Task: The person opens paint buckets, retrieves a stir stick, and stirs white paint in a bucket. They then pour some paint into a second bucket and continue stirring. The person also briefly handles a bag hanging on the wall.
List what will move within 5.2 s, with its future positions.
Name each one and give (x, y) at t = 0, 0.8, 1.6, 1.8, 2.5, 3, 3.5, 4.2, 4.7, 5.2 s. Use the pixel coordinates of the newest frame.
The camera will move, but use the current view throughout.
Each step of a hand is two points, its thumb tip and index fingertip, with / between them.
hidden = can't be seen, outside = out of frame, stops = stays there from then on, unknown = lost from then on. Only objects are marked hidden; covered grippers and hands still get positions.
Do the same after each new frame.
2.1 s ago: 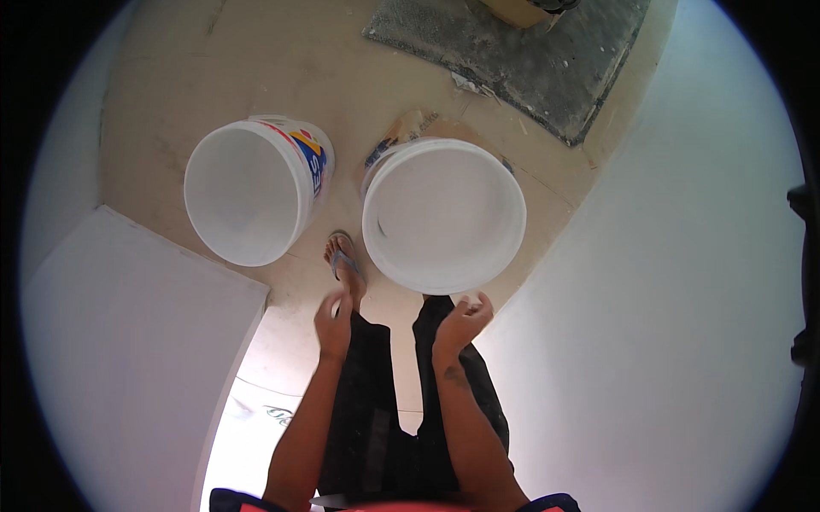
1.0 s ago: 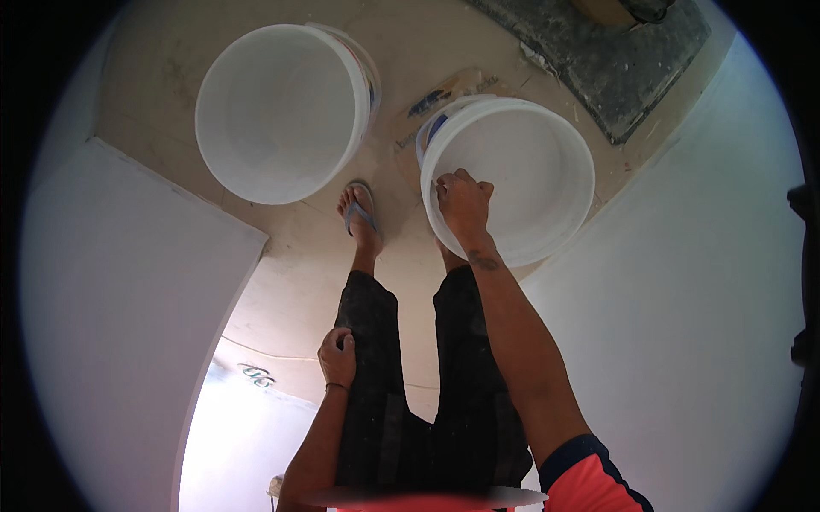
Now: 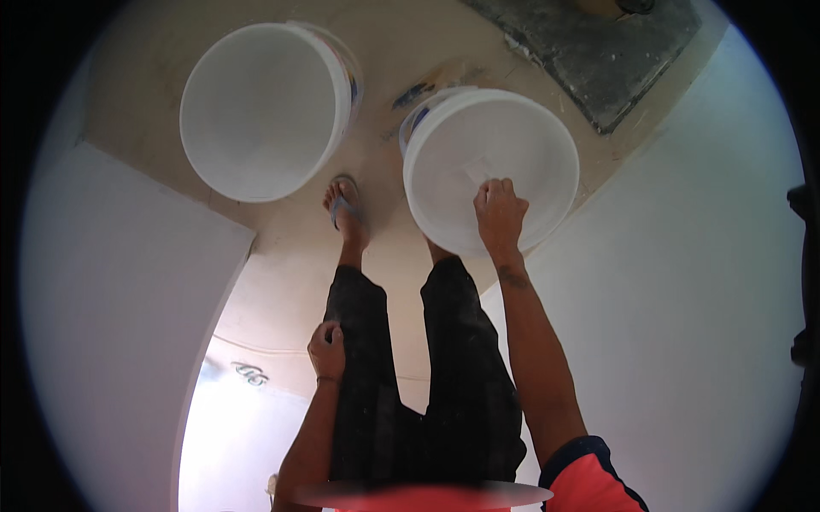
small white packet: (477, 172) (511, 203) (561, 291) (379, 346) (178, 381) (168, 352) (165, 322) (148, 319) hidden hidden
round white bucket lid: hidden hidden hidden (157, 267) (157, 267) (157, 267) (157, 271) (165, 332) (159, 315) (163, 299)
left hand: (336, 329)/(336, 325) (293, 301)/(294, 295) (323, 423)/(325, 418) (340, 431)/(341, 425) (313, 417)/(315, 411) (278, 396)/(281, 391) (165, 300)/(168, 295) (186, 353)/(188, 349) (179, 332)/(181, 329) (190, 319)/(191, 313)
right hand: (484, 189)/(487, 187) (522, 204)/(526, 202) (558, 290)/(563, 271) (445, 357)/(451, 340) (178, 377)/(178, 371) (169, 349)/(170, 343) (166, 324)/(168, 321) (151, 317)/(151, 314) (212, 324)/(213, 315) (243, 390)/(246, 383)

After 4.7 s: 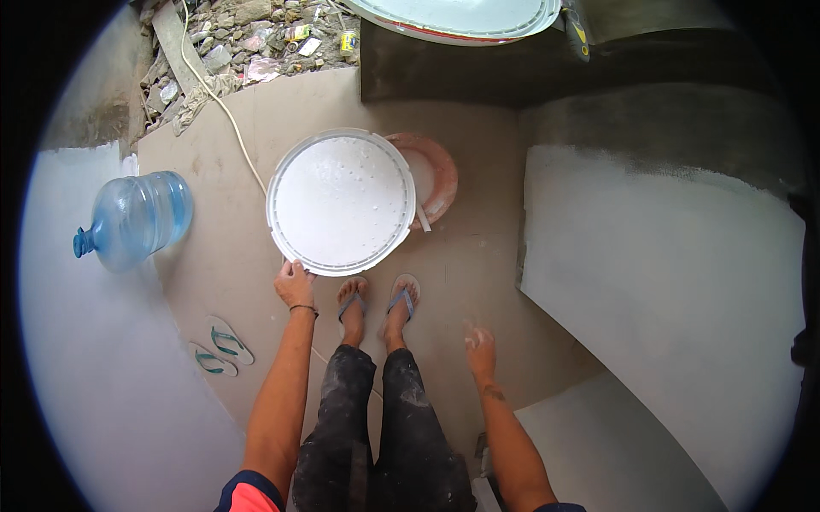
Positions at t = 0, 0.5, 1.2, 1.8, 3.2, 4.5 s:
white paint bucket with blue label: (623, 345) (623, 345) (623, 345) (623, 345) (623, 345) (630, 382)
round white bucket lid: (341, 202) (384, 202) (384, 202) (384, 202) hidden hidden
left hand: (297, 261)/(303, 259) (350, 272)/(345, 263) (410, 431)/(399, 416) (465, 405)/(465, 398) (647, 387)/(640, 389) (601, 350)/(591, 357)
right hand: (468, 340)/(476, 330) (478, 449)/(477, 440) (559, 484)/(560, 476) (627, 478)/(625, 480) (653, 365)/(646, 365) (694, 408)/(693, 413)

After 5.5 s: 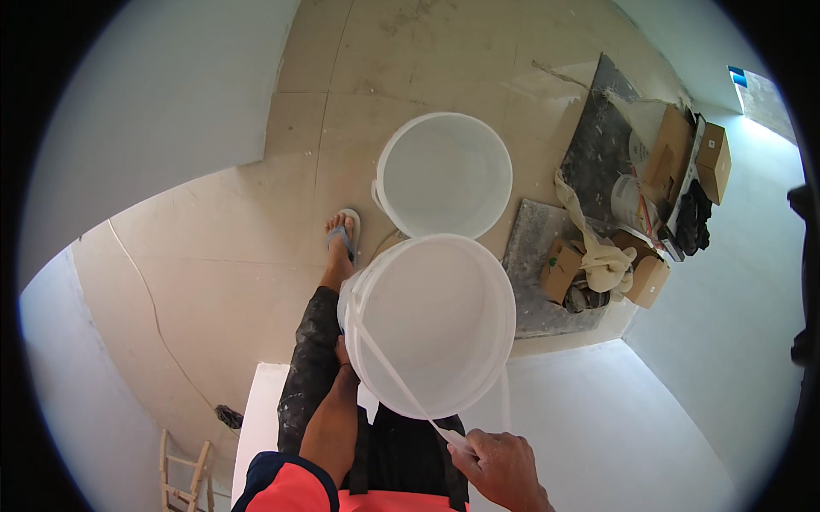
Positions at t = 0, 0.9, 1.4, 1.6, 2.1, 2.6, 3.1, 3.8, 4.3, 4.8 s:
white paint bucket with blue label: (428, 325) (435, 305) (435, 301) (435, 299) (434, 295) (434, 300) (439, 322) (433, 347) (419, 345) (413, 330)
left hand: (340, 333)/(356, 332) (348, 353)/(354, 349) (357, 360)/(358, 356) (363, 362)/(363, 359) (370, 365)/(365, 362) (363, 363)/(362, 358) (344, 334)/(356, 329) (349, 314)/(353, 314) (195, 274)/(199, 276) (114, 389)/(117, 394)
right hand: (455, 446)/(480, 460) (470, 419)/(494, 429) (471, 410)/(497, 421) (469, 408)/(494, 418) (466, 402)/(489, 413) (469, 418)/(492, 426) (472, 445)/(490, 450) (465, 497)/(475, 501) (430, 455)/(441, 466) (415, 393)/(417, 405)

